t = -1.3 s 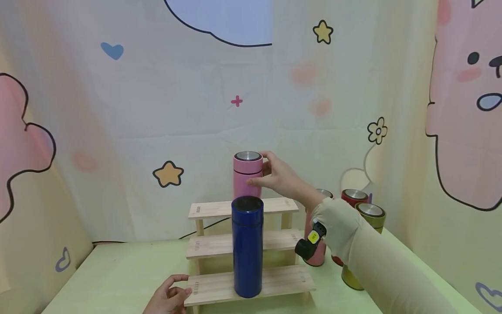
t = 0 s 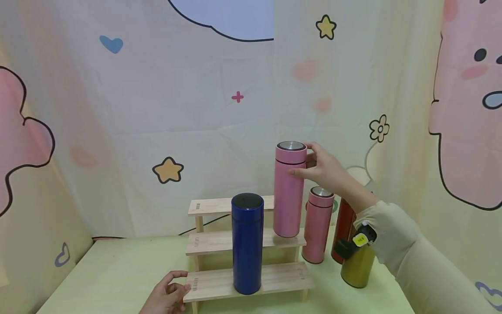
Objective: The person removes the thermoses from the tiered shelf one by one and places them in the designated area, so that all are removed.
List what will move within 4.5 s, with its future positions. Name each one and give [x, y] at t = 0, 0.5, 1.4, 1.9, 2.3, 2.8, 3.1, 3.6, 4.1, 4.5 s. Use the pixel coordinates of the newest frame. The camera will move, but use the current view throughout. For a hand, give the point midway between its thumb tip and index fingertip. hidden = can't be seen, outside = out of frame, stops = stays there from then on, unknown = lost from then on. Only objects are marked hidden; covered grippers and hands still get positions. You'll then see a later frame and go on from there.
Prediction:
pink thermos: [289, 189] [302, 192] [323, 209] [326, 220] [324, 230] [323, 239] [322, 242] stops
right hand: [293, 159] [307, 162] [325, 178] [328, 190] [328, 200] [327, 209] [326, 212] [326, 213] [327, 214] [330, 211]

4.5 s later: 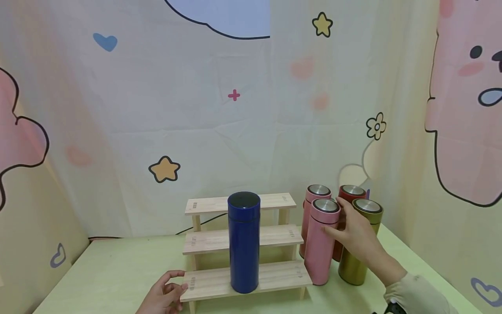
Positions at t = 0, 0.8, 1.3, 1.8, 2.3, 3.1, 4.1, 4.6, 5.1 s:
dark blue thermos: [244, 242] [244, 242] [244, 242] [244, 242] [244, 242] [244, 242] [245, 242] [244, 242] [254, 238]
right hand: [327, 209] [327, 191] [317, 183] [302, 180] [283, 185] [260, 199] [251, 206] [250, 207] [258, 204]

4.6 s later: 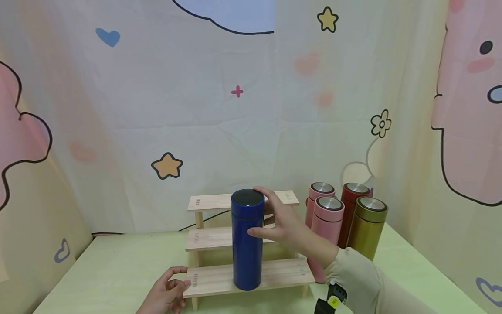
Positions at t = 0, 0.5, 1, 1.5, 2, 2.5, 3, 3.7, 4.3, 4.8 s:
dark blue thermos: [247, 239] [256, 235] [278, 232] [296, 232] [313, 236] [330, 243] [341, 254] [347, 261] stops
right hand: [253, 205] [262, 202] [281, 196] [298, 196] [315, 199] [332, 205] [343, 217] [348, 225] [351, 227] [355, 229]

